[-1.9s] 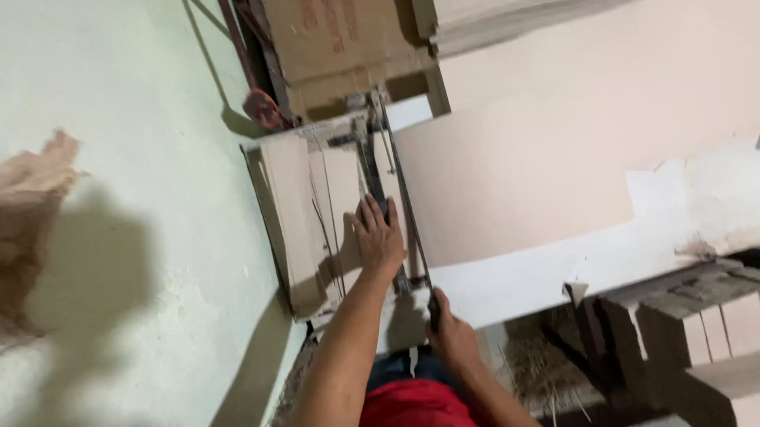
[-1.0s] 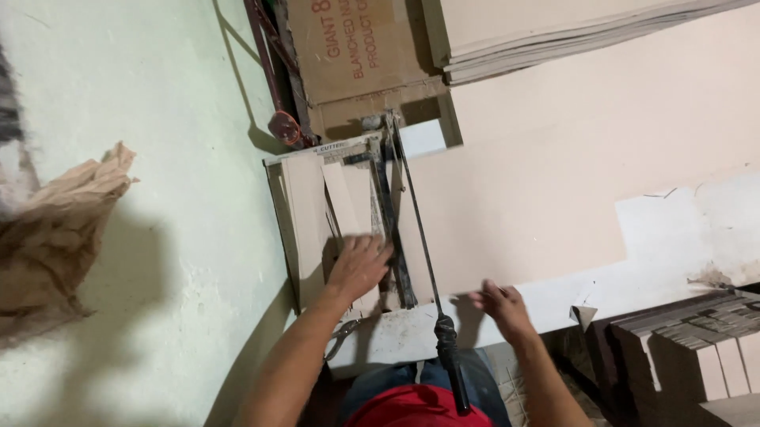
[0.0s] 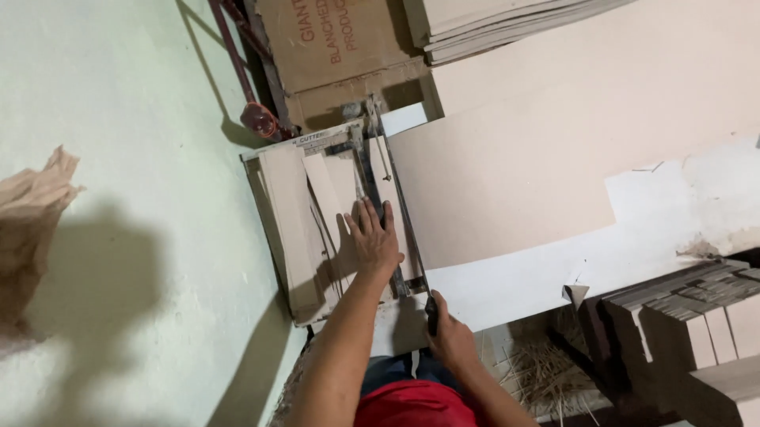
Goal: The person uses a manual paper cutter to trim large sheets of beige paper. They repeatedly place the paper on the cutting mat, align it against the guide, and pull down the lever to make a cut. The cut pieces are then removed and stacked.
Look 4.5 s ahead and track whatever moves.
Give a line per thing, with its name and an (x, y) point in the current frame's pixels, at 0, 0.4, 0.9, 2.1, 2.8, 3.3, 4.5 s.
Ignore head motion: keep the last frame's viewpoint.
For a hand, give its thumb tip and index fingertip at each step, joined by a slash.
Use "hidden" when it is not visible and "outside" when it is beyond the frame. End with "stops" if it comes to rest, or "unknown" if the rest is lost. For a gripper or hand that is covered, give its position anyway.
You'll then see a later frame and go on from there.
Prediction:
paper cutter blade lever with black handle: (413, 247) (423, 271) stops
large beige paper sheet: (499, 184) (499, 184) (484, 198) (489, 186) (482, 201) (474, 187) (474, 187)
narrow beige paper strip: (391, 199) (380, 215) (345, 208) (344, 209) hidden hidden hidden
narrow beige paper strip: hidden hidden hidden (394, 206) (345, 208) (345, 207) hidden
left hand: (402, 257)/(390, 202) (398, 273)/(396, 274) (382, 258)/(383, 229) (412, 244)/(408, 234) (387, 253)/(389, 223) (403, 259)/(381, 248) (390, 284)/(389, 281)
right hand: (425, 327)/(435, 291) (493, 262)/(502, 262) (486, 264)/(488, 274) (449, 326)/(449, 301) (482, 260)/(482, 270) (418, 345)/(442, 287) (496, 250)/(508, 257)

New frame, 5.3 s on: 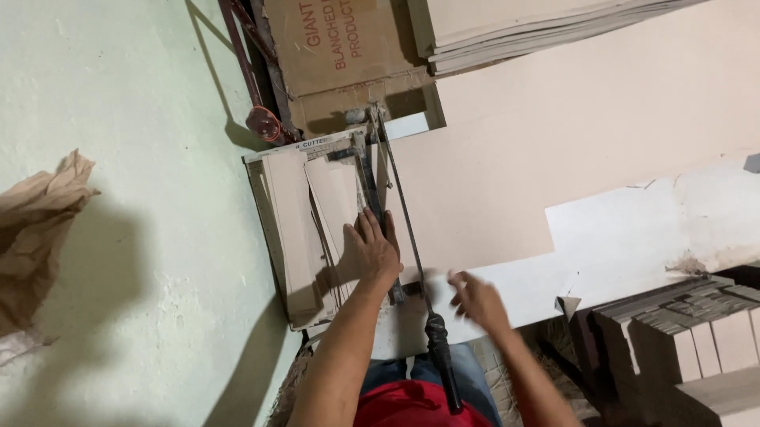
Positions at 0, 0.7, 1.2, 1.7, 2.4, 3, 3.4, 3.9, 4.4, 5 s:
paper cutter blade lever with black handle: (423, 280) (424, 277) (423, 279) (423, 279) (416, 254) (415, 253) (422, 280) (422, 280) (422, 280) (420, 260)
large beige paper sheet: (463, 199) (463, 199) (473, 209) (462, 197) (462, 197) (462, 197) (462, 197) (462, 231) (453, 208) (453, 208)
narrow beige paper strip: hidden (393, 209) (347, 219) (346, 208) hidden hidden hidden hidden hidden hidden
narrow beige paper strip: hidden hidden hidden hidden (394, 208) (394, 208) (386, 217) (343, 215) (340, 207) hidden
left hand: (398, 266)/(381, 220) (400, 270)/(417, 237) (373, 284)/(372, 280) (403, 262)/(387, 212) (405, 264)/(389, 206) (404, 265)/(388, 207) (400, 275)/(402, 282) (376, 267)/(381, 245) (401, 270)/(382, 239) (406, 269)/(394, 211)
right hand: (446, 282)/(450, 285) (433, 344)/(448, 306) (500, 265)/(502, 276) (465, 266)/(462, 279) (422, 331)/(432, 302) (423, 324)/(432, 295) (464, 292)/(460, 291) (481, 284)/(473, 295) (447, 294)/(449, 294) (422, 341)/(437, 302)

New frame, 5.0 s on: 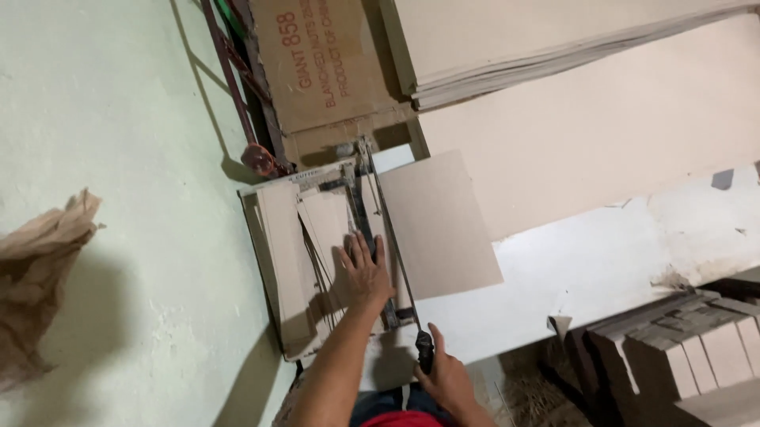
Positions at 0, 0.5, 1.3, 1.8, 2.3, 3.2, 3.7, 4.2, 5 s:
paper cutter blade lever with black handle: (408, 285) (413, 307) (413, 307) (405, 277) (414, 306) (414, 306) (406, 277) (416, 304) (416, 304)
large beige paper sheet: (439, 225) (439, 225) (439, 225) (439, 225) (439, 225) (439, 225) (439, 225) (421, 239) (404, 239)
narrow beige paper strip: (384, 235) (343, 246) (334, 246) hidden hidden hidden hidden hidden hidden
narrow beige paper strip: hidden hidden hidden (382, 235) (349, 247) (336, 242) hidden hidden hidden
narrow beige paper strip: hidden hidden hidden hidden hidden hidden (384, 236) (379, 250) (336, 239)
left hand: (396, 295)/(382, 238) (364, 322)/(375, 319) (389, 294)/(374, 257) (390, 294)/(380, 242) (382, 317)/(384, 319) (393, 291)/(374, 256) (397, 289)/(378, 235) (401, 313)/(392, 319) (397, 290)/(380, 246)
right hand: (414, 366)/(427, 326) (472, 288)/(477, 289) (435, 315)/(438, 316) (417, 365)/(427, 324) (468, 293)/(475, 287) (450, 303)/(471, 317) (417, 351)/(428, 325) (448, 294)/(459, 278) (440, 281)/(440, 271)

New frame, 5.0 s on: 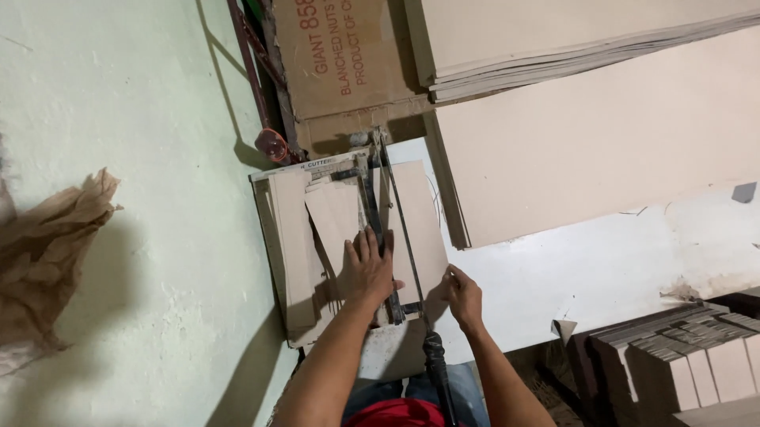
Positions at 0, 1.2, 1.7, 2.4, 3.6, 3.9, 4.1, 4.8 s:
large beige paper sheet: (413, 232) (426, 231) (429, 222) (407, 233) (418, 230) (413, 220) (411, 221) (397, 231)
narrow beige paper strip: hidden (387, 237) (347, 232) (344, 227) hidden hidden hidden hidden
narrow beige paper strip: hidden hidden hidden hidden (394, 230) (357, 240) (353, 232) (349, 229)
left hand: (403, 283)/(388, 238) (403, 300)/(396, 308) (380, 295)/(387, 280) (400, 281)/(385, 243) (410, 277)/(405, 269) (383, 315)/(382, 315) (375, 304)/(382, 295) (392, 274)/(389, 243)
right hand: (446, 277)/(447, 267) (439, 292)/(455, 277) (456, 273)/(458, 262) (433, 283)/(434, 272) (434, 320)/(432, 321) (420, 267)/(433, 259) (417, 269)/(434, 258) (418, 263)/(413, 256)

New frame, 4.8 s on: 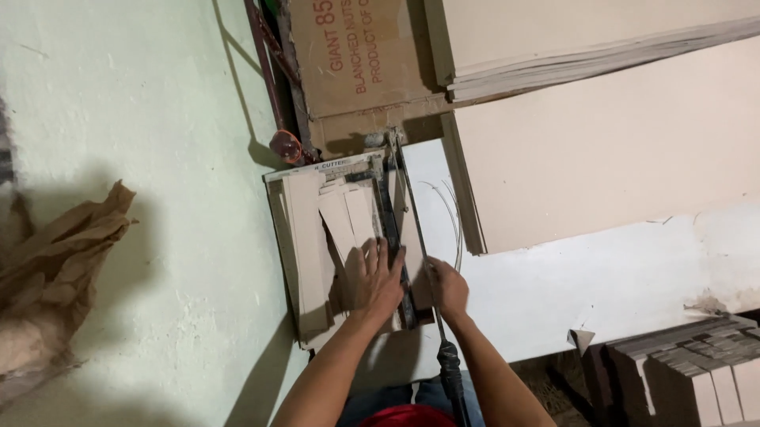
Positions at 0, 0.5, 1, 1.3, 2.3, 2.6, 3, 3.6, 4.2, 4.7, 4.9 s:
paper cutter blade lever with black handle: (436, 306) (436, 306) (425, 275) (437, 313) (440, 313) (435, 304) stops
large beige paper sheet: (412, 237) (410, 240) (410, 240) (413, 246) (398, 297) (379, 338) (356, 227) (344, 227) (347, 223) (344, 237) (344, 237)
left hand: (406, 282)/(404, 250) (411, 284)/(400, 239) (409, 286)/(403, 234) (413, 289)/(419, 242) (402, 361)/(417, 354) (366, 336)/(364, 330) (385, 256)/(339, 232) (376, 272)/(335, 247) (390, 292)/(360, 262) (435, 287)/(406, 252) (501, 264)/(479, 235)
right hand: (433, 270)/(428, 262) (444, 284)/(435, 268) (435, 354)/(444, 324) (437, 376)/(453, 333) (452, 399)/(454, 349) (514, 391)/(513, 351) (568, 415)/(573, 396) outside/(580, 426) outside (579, 376)/(582, 364) (584, 303)/(587, 291)

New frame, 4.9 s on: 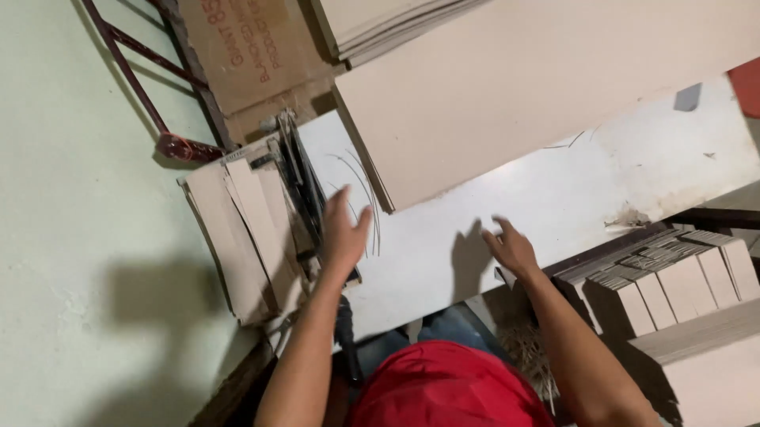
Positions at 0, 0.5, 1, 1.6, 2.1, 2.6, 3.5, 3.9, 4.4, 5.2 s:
large beige paper sheet: (540, 69) (542, 50) (544, 51) (549, 46) (558, 44) (571, 35) (550, 126) (524, 128) (506, 122) (444, 119)
left hand: (371, 209)/(349, 187) (415, 188)/(394, 189) (409, 176)/(395, 190) (398, 180)/(397, 185) (399, 188)/(395, 188) (422, 173)/(395, 181) (318, 340)/(317, 325) (315, 323)/(312, 308) (317, 261)/(309, 241) (327, 241)/(309, 235)
right hand: (481, 231)/(492, 220) (478, 151)/(479, 161) (472, 149)/(477, 152) (470, 154)/(478, 155) (472, 163)/(475, 167) (474, 161)/(476, 160) (465, 256)/(469, 257) (425, 273)/(426, 273) (390, 243)/(395, 245) (324, 302)/(353, 263)

